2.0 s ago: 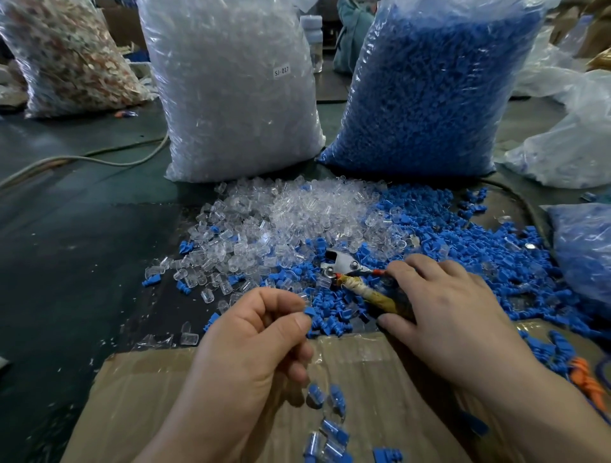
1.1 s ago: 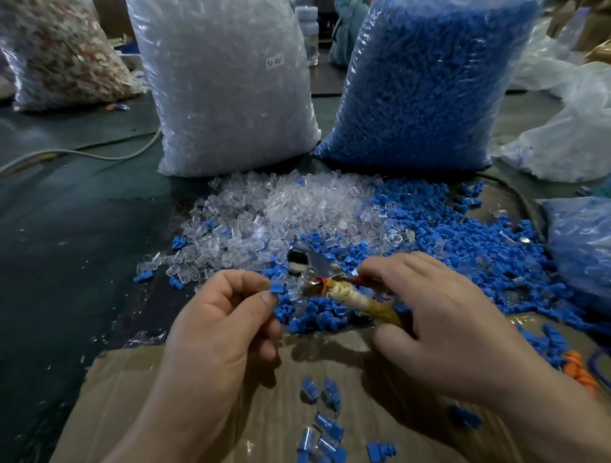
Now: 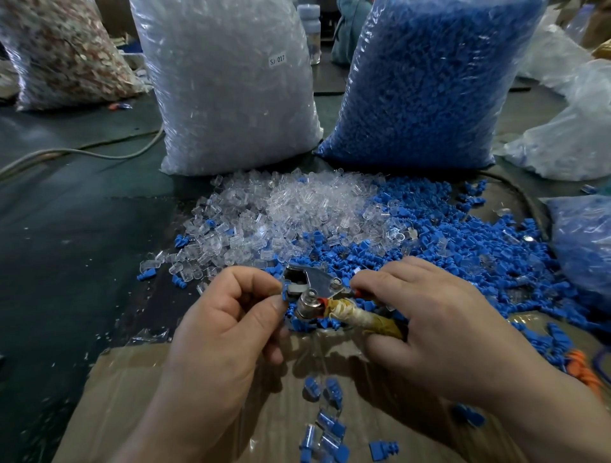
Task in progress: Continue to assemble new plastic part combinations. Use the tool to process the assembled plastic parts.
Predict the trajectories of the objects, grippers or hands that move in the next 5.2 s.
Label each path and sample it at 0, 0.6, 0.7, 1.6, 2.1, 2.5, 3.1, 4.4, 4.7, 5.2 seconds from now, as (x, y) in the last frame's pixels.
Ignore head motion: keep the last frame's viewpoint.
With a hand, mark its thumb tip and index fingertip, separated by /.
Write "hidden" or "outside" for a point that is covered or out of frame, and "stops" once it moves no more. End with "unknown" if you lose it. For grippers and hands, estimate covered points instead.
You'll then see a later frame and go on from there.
pliers with red and yellow handles: (351, 305) (362, 279) (361, 276) (372, 273) stops
small blue and clear plastic piece: (284, 295) (299, 316) (305, 315) (320, 320) (332, 367) (297, 412) stops
left hand: (277, 303)/(284, 300) (296, 318)/(299, 309) (300, 319)/(304, 310) (312, 304)/(314, 328) (341, 378)/(343, 350) (246, 304)/(209, 287) (272, 321)/(266, 290) (323, 336)/(319, 304) (315, 328)/(313, 304) (314, 321)/(331, 298)
right hand: (359, 335)/(341, 285) (358, 304)/(370, 261) (353, 301)/(367, 254) (317, 325)/(335, 349) (329, 344)/(328, 345) (332, 349)/(358, 358) (299, 336)/(328, 294) (321, 310)/(331, 314) (321, 307)/(337, 309) (326, 311)/(315, 316)

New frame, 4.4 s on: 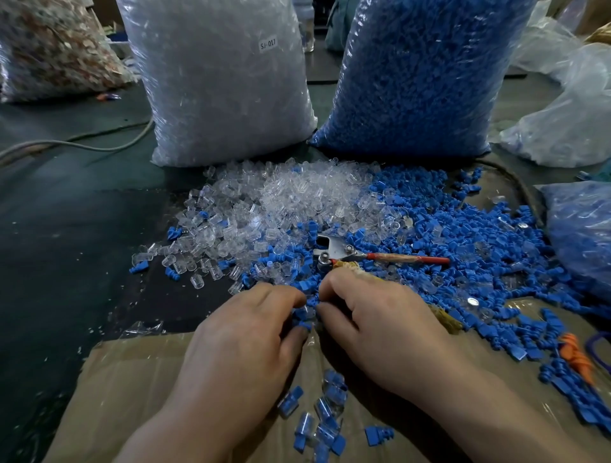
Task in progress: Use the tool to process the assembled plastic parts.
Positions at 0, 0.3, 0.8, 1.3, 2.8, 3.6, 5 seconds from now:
pliers with red and yellow handles: (363, 263) (363, 263) (363, 263) (363, 263) (363, 263) (353, 260) (343, 287)
small blue and clear plastic piece: hidden hidden (309, 299) hidden (312, 298) (298, 303) (275, 279)
left hand: (315, 325)/(312, 294) (307, 318)/(305, 294) (306, 310)/(322, 287) (287, 296)/(273, 270) (322, 312)/(309, 295) (299, 306)/(292, 297) (272, 296)/(271, 278)
right hand: (313, 300)/(323, 303) (313, 297)/(330, 299) (318, 300)/(307, 305) (327, 282)/(329, 286) (317, 298)/(314, 293) (344, 284)/(340, 234) (357, 321)/(336, 263)

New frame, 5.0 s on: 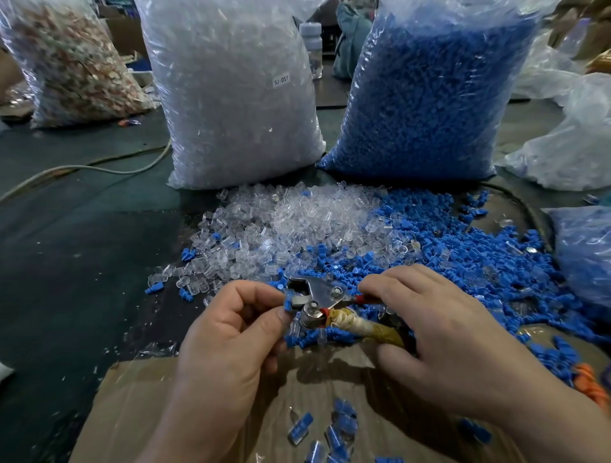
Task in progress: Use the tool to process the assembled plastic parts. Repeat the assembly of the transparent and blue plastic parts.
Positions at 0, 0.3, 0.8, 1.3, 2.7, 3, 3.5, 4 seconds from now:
pliers with red and yellow handles: (355, 313) (356, 317) (366, 287) stops
small blue and clear plastic piece: (288, 303) (290, 304) (315, 330) (325, 323) (325, 397) stops
left hand: (286, 320)/(285, 303) (289, 329)/(286, 303) (312, 334)/(312, 323) (321, 328)/(325, 320) (331, 339)/(308, 281) (311, 339)/(312, 310) (308, 329)/(306, 316) (310, 317)/(303, 274)
right hand: (369, 347)/(347, 288) (358, 345)/(346, 308) (354, 309)/(371, 266) (327, 333)/(335, 339) (311, 331)/(327, 310) (325, 316)/(325, 310) (335, 306)/(354, 304) (342, 300)/(342, 297)

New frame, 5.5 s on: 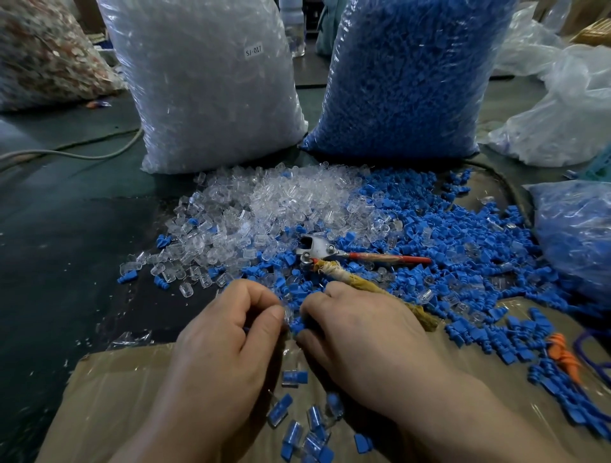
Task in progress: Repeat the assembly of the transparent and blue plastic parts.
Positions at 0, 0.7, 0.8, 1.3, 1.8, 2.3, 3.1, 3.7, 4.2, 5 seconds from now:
pliers with red and yellow handles: (344, 266) (344, 266) (344, 266) (344, 266) (344, 266) (344, 266) (343, 269) (326, 298) (328, 304) (330, 302)
small blue and clear plastic piece: (286, 313) (294, 314) (280, 307) (288, 315) (295, 311) (297, 311) (282, 301) (260, 283) (262, 291) (260, 285)
left hand: (280, 310)/(282, 305) (286, 311)/(291, 304) (276, 303)/(279, 297) (275, 309)/(289, 317) (282, 307)/(288, 307) (299, 322)/(303, 304) (277, 307)/(278, 301) (258, 293)/(259, 288) (256, 308)/(261, 290) (254, 303)/(258, 290)
right hand: (291, 326)/(299, 318) (296, 331)/(306, 313) (293, 338)/(304, 315) (291, 340)/(308, 334) (297, 319)/(307, 324) (303, 320)/(306, 331) (337, 298)/(351, 246) (346, 335)/(317, 265) (334, 336)/(316, 284) (336, 334)/(321, 292)

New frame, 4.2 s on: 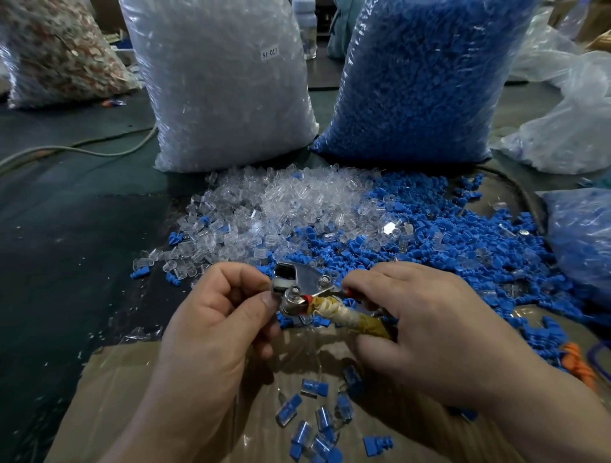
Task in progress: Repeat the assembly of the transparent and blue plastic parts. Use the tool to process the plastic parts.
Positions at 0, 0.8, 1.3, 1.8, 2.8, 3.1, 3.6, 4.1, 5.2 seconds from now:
pliers with red and yellow handles: (342, 306) (345, 305) (348, 304) (351, 310) (350, 308) (361, 288) (370, 271) stops
small blue and clear plastic piece: (276, 291) (274, 285) (277, 285) (284, 292) (289, 299) (294, 307) (317, 312) (323, 314) (308, 379)
left hand: (270, 308)/(275, 291) (268, 303)/(272, 290) (271, 307)/(273, 290) (279, 312)/(279, 292) (284, 306)/(291, 300) (287, 314)/(290, 305) (314, 321)/(316, 304) (323, 321)/(317, 318) (311, 323)/(311, 287)
right hand: (347, 338)/(328, 286) (350, 337)/(333, 294) (360, 347)/(330, 267) (359, 345)/(332, 278) (357, 339)/(340, 280) (347, 313)/(354, 261) (321, 303)/(328, 315) (322, 304)/(329, 332) (301, 320)/(316, 305)

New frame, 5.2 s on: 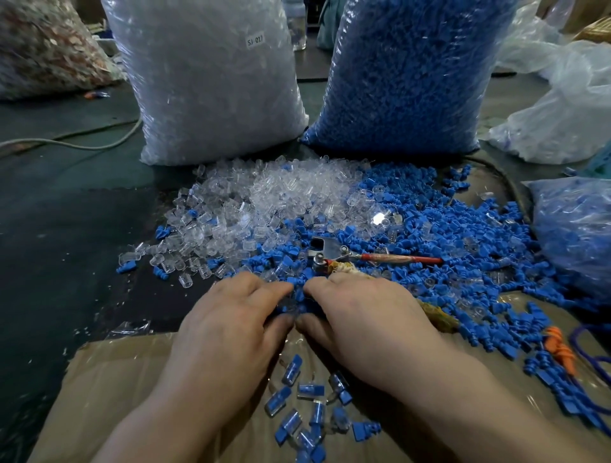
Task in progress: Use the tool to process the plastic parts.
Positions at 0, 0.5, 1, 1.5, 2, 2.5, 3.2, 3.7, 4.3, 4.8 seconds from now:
pliers with red and yellow handles: (356, 264) (356, 264) (356, 264) (356, 264) (356, 264) (356, 264) (356, 264) (358, 267) (338, 278) (335, 290)
small blue and clear plastic piece: hidden (294, 289) (295, 289) (269, 283) (292, 288) (296, 291) (297, 301) (284, 287) (270, 273) (268, 278)
left hand: (297, 313)/(298, 278) (282, 300)/(288, 286) (304, 300)/(299, 273) (267, 287)/(283, 266) (282, 300)/(291, 284) (291, 310)/(292, 287) (305, 315)/(304, 286) (283, 302)/(286, 288) (263, 290)/(270, 271) (264, 295)/(273, 276)
right hand: (287, 311)/(303, 295) (299, 285)/(310, 288) (303, 286)/(293, 293) (317, 271)/(314, 271) (307, 292)/(290, 287) (303, 294)/(300, 288) (303, 309)/(292, 299) (350, 291)/(363, 234) (345, 305)/(334, 253) (344, 323)/(318, 256)

